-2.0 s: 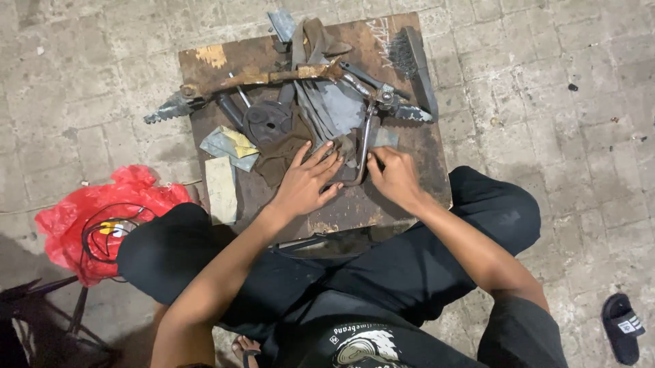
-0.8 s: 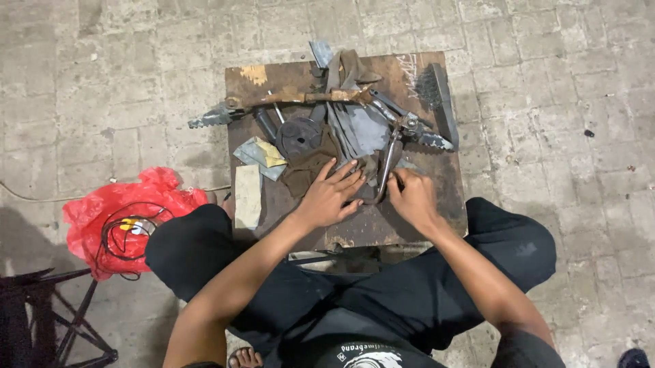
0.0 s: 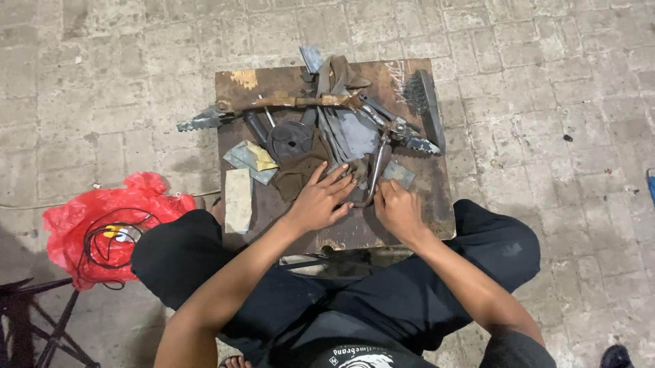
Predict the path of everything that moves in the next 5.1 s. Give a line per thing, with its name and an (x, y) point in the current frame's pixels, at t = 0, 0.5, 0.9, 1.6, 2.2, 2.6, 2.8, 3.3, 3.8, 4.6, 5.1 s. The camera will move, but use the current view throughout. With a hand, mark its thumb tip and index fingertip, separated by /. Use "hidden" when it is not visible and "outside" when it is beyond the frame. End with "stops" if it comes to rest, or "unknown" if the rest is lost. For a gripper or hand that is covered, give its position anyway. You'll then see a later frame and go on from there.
right hand: (379, 188)/(384, 196) (381, 177)/(383, 184) (379, 179)/(380, 186) (377, 188)/(377, 190) (379, 185)/(379, 188) (376, 190)/(377, 192) (379, 181)/(376, 180) (377, 190)/(376, 190) (380, 178)/(379, 183) stops

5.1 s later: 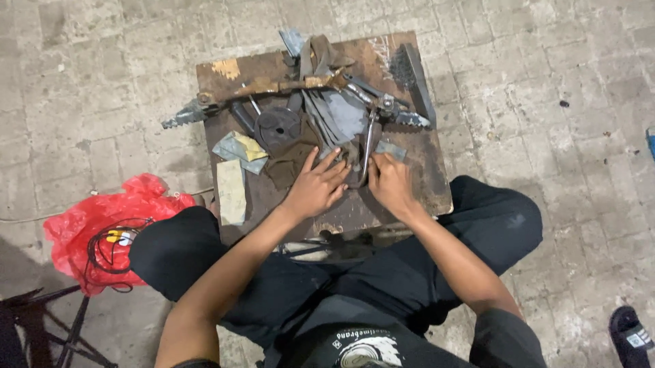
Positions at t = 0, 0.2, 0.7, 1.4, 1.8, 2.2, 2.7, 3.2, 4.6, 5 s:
right hand: (374, 162)/(370, 162) (372, 171)/(370, 171) (373, 160)/(370, 160) (372, 159)/(371, 164) (371, 160)/(370, 165) (370, 169)/(371, 176) (370, 168)/(369, 174) (369, 168)/(366, 172) (374, 166)/(372, 164) (372, 170)/(372, 172)

